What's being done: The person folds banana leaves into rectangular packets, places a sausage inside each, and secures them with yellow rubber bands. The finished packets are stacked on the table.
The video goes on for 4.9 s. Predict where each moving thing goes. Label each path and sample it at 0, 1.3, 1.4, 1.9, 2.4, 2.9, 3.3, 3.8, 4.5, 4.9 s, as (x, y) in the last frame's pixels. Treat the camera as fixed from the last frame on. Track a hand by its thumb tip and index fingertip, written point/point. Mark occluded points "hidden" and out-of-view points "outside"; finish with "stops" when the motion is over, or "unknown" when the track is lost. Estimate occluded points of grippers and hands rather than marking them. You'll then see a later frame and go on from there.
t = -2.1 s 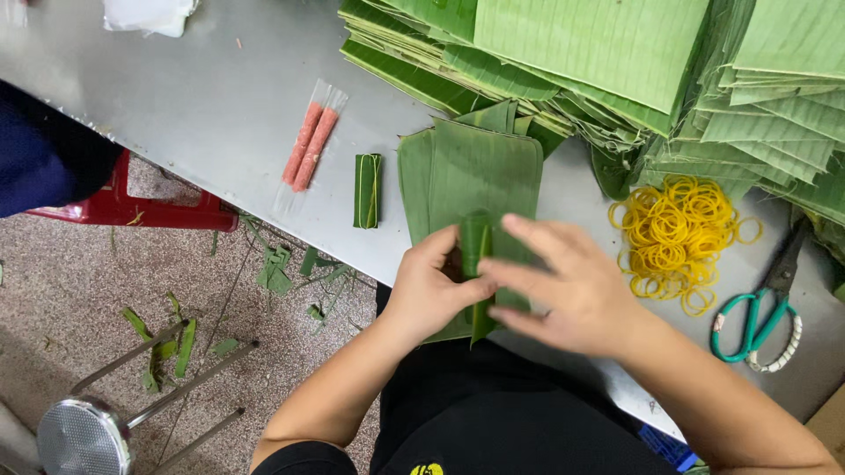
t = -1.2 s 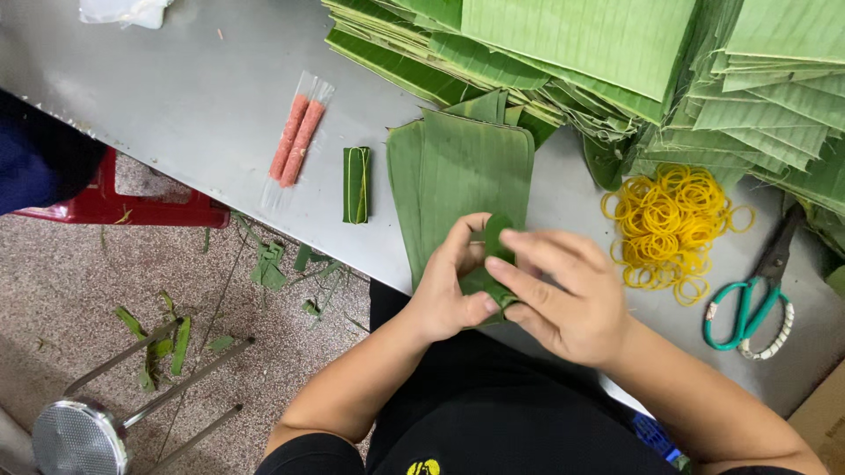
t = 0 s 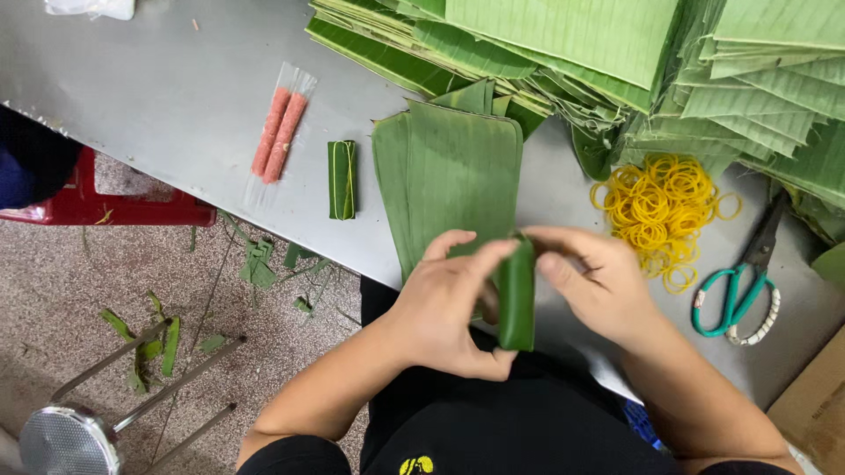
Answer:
rolled banana leaf packet: (516, 294) (509, 286) (511, 283) (474, 253) (425, 225) (462, 271) (476, 250) (460, 306) (326, 166) (310, 168)
yellow rubber band: hidden (641, 208) (574, 241) (499, 274) (472, 258) (497, 255) (486, 246) (461, 304) hidden hidden
large pale banana leaf: (560, 29) (560, 29) (560, 29) (560, 29) (560, 29) (560, 29) (560, 29) (560, 29) (567, 4) (469, 130)
left hand: (504, 346)/(507, 238) (505, 340)/(500, 227) (501, 344)/(509, 223) (489, 291)/(455, 197) (433, 257)/(449, 179) (506, 292)/(442, 222) (511, 298)/(465, 189) (457, 362)/(483, 240) (356, 204)/(319, 162) (399, 189)/(400, 136)
right hand: (540, 264)/(526, 232) (629, 211)/(643, 214) (593, 247)/(602, 242) (520, 293)/(511, 284) (493, 329)/(492, 306) (510, 267)/(488, 217) (500, 293)/(479, 236) (510, 249)/(487, 263) (576, 51)/(580, 38) (491, 249)/(483, 235)

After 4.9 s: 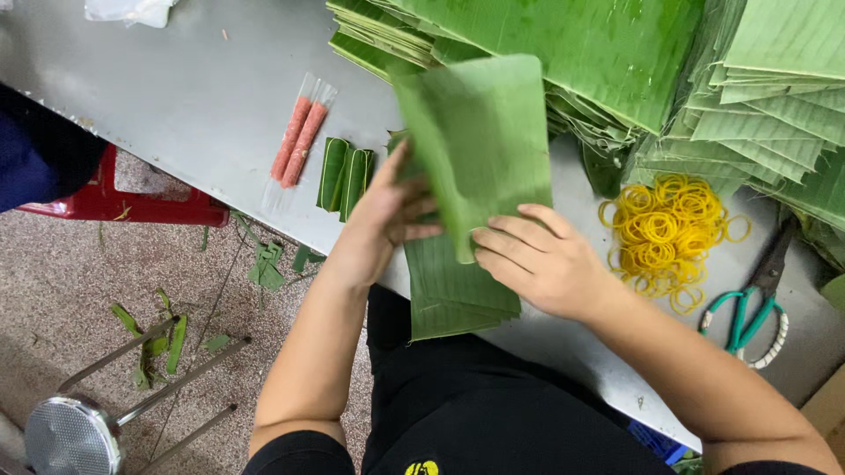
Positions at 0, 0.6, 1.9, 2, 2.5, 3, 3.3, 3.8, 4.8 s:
large pale banana leaf: (482, 148) (461, 235) (340, 197) (305, 193) (375, 204) (420, 222) (462, 280) (477, 318) (460, 242)
left hand: (410, 202)/(412, 149) (417, 233)/(446, 206) (350, 191)/(364, 195) (332, 190)/(355, 177) (377, 199)/(399, 174) (434, 243)/(439, 207) (450, 288)/(472, 262) (485, 297)/(490, 294) (311, 161)/(301, 154)
right hand: (498, 263)/(490, 250) (538, 231)/(514, 214) (582, 211)/(573, 199) (627, 210)/(610, 206) (487, 281)/(480, 289) (419, 444)/(386, 391) (472, 269)/(471, 239) (487, 291)/(500, 268) (452, 300)/(444, 269)

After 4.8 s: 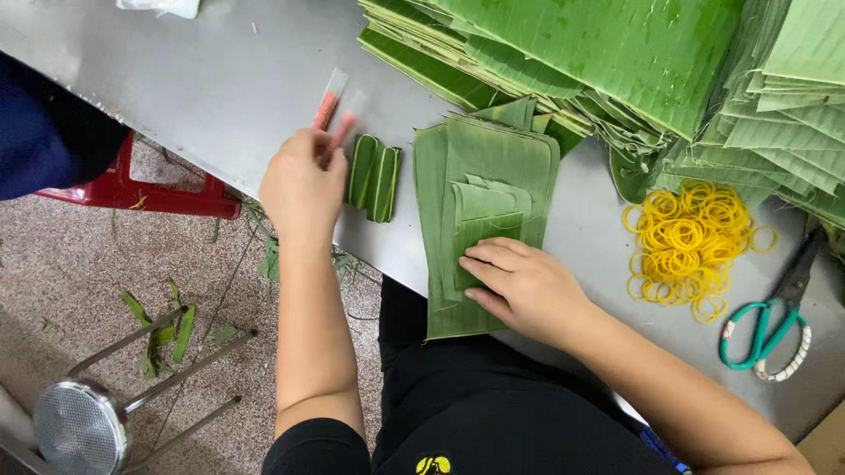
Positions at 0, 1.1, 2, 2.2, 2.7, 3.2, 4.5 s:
large pale banana leaf: (486, 235) (495, 227) (494, 220) (493, 214) (491, 239) (505, 236) hidden
plastic-wrapped pink sausage: (335, 139) (512, 249) hidden hidden hidden hidden hidden
dark green banana leaf sheet: (502, 158) (502, 158) (502, 158) (502, 158) (502, 158) (519, 198) (498, 170)
left hand: (335, 149)/(325, 141) (475, 259)/(463, 252) (479, 251)/(474, 233) (479, 236)/(481, 214) (477, 316)/(485, 285) (495, 239)/(495, 228) (488, 203)/(483, 156)
right hand: (472, 293)/(466, 262) (511, 258)/(524, 252) (508, 256)/(508, 230) (511, 246)/(501, 220) (513, 273)/(503, 245) (524, 258)/(524, 225) (515, 202)/(509, 176)

